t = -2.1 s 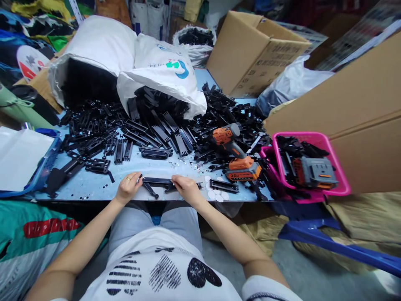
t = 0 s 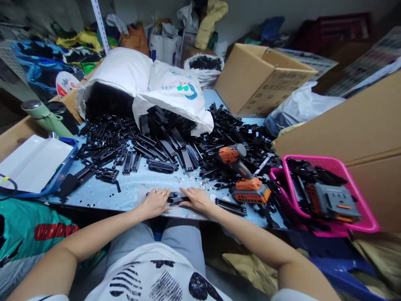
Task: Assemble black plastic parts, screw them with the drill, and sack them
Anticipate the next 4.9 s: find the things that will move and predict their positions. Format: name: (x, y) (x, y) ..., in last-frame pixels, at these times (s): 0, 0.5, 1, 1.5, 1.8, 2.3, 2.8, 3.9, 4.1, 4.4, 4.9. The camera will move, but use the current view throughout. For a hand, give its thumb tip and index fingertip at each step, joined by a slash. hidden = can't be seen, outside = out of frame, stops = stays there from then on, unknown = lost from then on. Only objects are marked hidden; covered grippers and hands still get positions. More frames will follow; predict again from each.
black plastic hinged assembly: (175, 198) (181, 261) (158, 173) (159, 160) stops
black plastic channel bar: hidden hidden (172, 139) (166, 141) (167, 174) (163, 187) (173, 183) (168, 194) (164, 188) (162, 190) (156, 191)
short black plastic link: hidden hidden hidden hidden (116, 169) (138, 173) (165, 178) (158, 200) (157, 203) stops
long black plastic arm: hidden hidden hidden hidden hidden hidden hidden hidden hidden (195, 148) (177, 201)
left hand: (172, 206)/(171, 191) (160, 244)/(173, 242) (173, 184)/(168, 167) (171, 161)/(166, 150) (123, 161)/(123, 160) (147, 182)/(153, 180) (164, 182)/(167, 173) (161, 191)/(169, 188) (158, 190)/(163, 184) (166, 186)/(169, 178) (176, 205)/(174, 189)
right hand: (180, 204)/(183, 194) (193, 247)/(178, 238) (168, 150)/(171, 146) (171, 148)/(172, 144) (172, 175)/(172, 172) (169, 193)/(167, 181) (173, 180)/(170, 169) (229, 128)/(230, 133) (233, 130)/(235, 131) (202, 154)/(200, 149) (178, 203)/(182, 199)

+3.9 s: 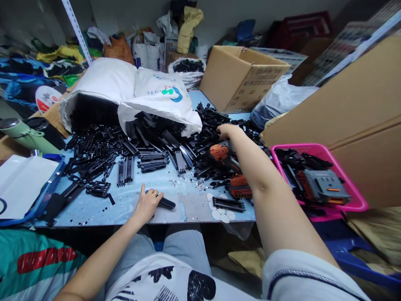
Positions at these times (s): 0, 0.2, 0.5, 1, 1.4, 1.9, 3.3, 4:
black plastic channel bar: (163, 201) (157, 195) (155, 198) (150, 199) (150, 200) (159, 195) stops
long black plastic arm: hidden hidden (184, 150) (174, 207) (174, 206) (183, 200) stops
bunch of black plastic bars: hidden hidden hidden hidden (181, 159) (181, 159) (180, 159) (182, 137)
left hand: (155, 198)/(164, 194) (153, 197)/(157, 191) (160, 193)/(162, 184) (172, 212)/(168, 195) (171, 211)/(166, 196) (187, 185)/(190, 179) unknown
right hand: (215, 127)/(218, 132) (220, 129)/(222, 130) (192, 156)/(189, 151) (175, 209)/(179, 204) (174, 208)/(178, 204) (182, 202)/(182, 196) (172, 171)/(179, 157) (178, 150)/(192, 139)

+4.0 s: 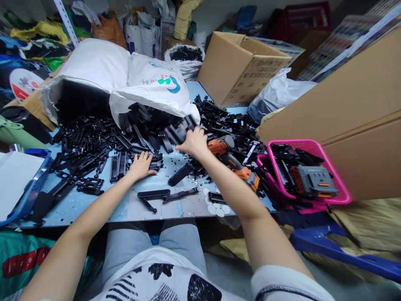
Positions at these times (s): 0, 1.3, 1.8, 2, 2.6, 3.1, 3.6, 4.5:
black plastic channel bar: (154, 194) (154, 194) (154, 194) (154, 194) (152, 197) (154, 196) (153, 196) (175, 257)
short black plastic link: (148, 205) (148, 205) (148, 205) (148, 205) (147, 205) (148, 206) (148, 206) (169, 255)
long black plastic arm: (180, 195) (180, 195) (180, 195) (180, 195) (179, 197) (179, 197) (175, 198) (191, 263)
bunch of black plastic bars: (180, 133) (200, 137) hidden hidden hidden hidden hidden hidden
left hand: (159, 170)/(154, 154) (174, 163)/(174, 162) (176, 164)/(177, 166) (162, 166)/(164, 165) (137, 194)/(139, 189) (140, 197)/(143, 191) (137, 199)/(139, 193) unknown
right hand: (175, 146)/(190, 134) (188, 153)/(186, 150) (191, 172)/(192, 171) (178, 186)/(178, 185) (168, 194)/(167, 195) (169, 194)/(165, 191) (176, 202)/(173, 187) (167, 223)/(155, 214)

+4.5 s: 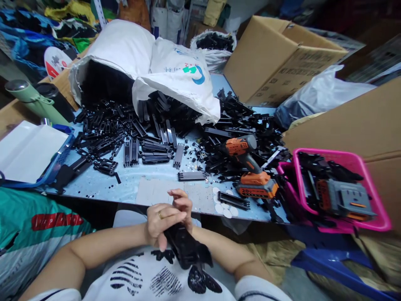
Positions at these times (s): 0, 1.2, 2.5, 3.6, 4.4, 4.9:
black plastic channel bar: (182, 242) (160, 165) stops
black plastic channel bar: (192, 176) (173, 190) (164, 176) (166, 186) (162, 186) (161, 186)
short black plastic link: (105, 170) (117, 175) (161, 175) hidden hidden hidden
long black plastic arm: hidden hidden hidden (203, 121) (189, 193) (182, 199)
right hand: (177, 211)/(165, 200) (178, 190)/(171, 183) (168, 177)/(166, 164) (197, 128)/(196, 125) (188, 200)/(189, 191) (184, 202)/(189, 198)

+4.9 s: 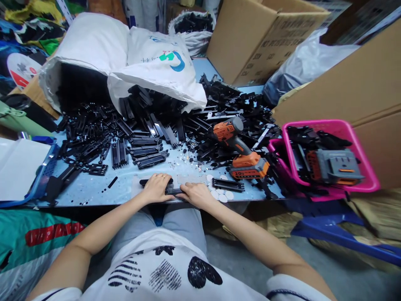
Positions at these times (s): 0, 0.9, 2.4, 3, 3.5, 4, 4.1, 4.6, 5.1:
black plastic channel bar: (154, 182) (161, 185) (159, 183) (166, 184) (178, 244) (147, 172) stops
black plastic channel bar: (228, 185) (228, 185) (228, 185) (228, 185) (228, 185) (222, 185) (225, 185) (180, 175) (195, 178)
short black plastic link: hidden (154, 195) (154, 194) (163, 192) (171, 238) hidden hidden hidden hidden
long black plastic arm: (177, 191) (186, 189) (175, 192) (179, 187) (194, 243) hidden hidden hidden hidden
short black plastic link: hidden hidden (94, 172) (94, 172) (94, 172) (94, 172) (102, 169) (114, 172) (144, 178)
left hand: (176, 197)/(172, 181) (184, 153)/(185, 153) (150, 186)/(153, 179) (167, 191)/(164, 182) (157, 255)/(177, 221) (141, 169)/(142, 161) (118, 168)/(119, 161) (116, 175)/(117, 176) (147, 181)/(145, 177)
right hand: (178, 195)/(183, 190) (191, 160)/(191, 161) (175, 185)/(172, 185) (177, 193)/(182, 184) (179, 203)/(164, 194) (217, 182)/(209, 173) (229, 190)/(220, 178) (181, 173)/(181, 167) (197, 182)/(196, 175)

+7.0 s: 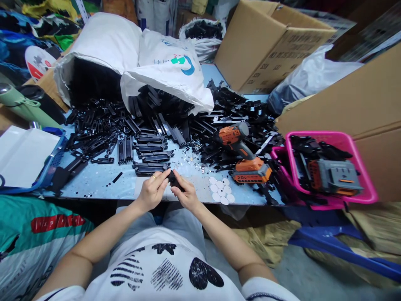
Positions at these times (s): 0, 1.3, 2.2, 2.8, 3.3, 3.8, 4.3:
black plastic channel bar: (175, 181) (161, 181) (153, 182) (155, 184) (162, 183) (170, 183) (168, 182)
short black plastic link: (170, 176) hidden hidden hidden (160, 195) (160, 195) (156, 192)
long black plastic arm: hidden (238, 145) (177, 189) (176, 186) (184, 189) (190, 188) (190, 188)
left hand: (166, 182)/(171, 170) (167, 184)/(169, 177) (172, 193)/(169, 176) (173, 191)/(171, 179) (186, 175)/(185, 167) (176, 157)/(176, 153) (155, 176)/(155, 173)
right hand: (171, 189)/(171, 170) (233, 148)/(227, 146) (179, 190)/(178, 187) (179, 187)/(178, 182) (186, 192)/(187, 186) (195, 154)/(193, 153) (187, 179)/(184, 178)

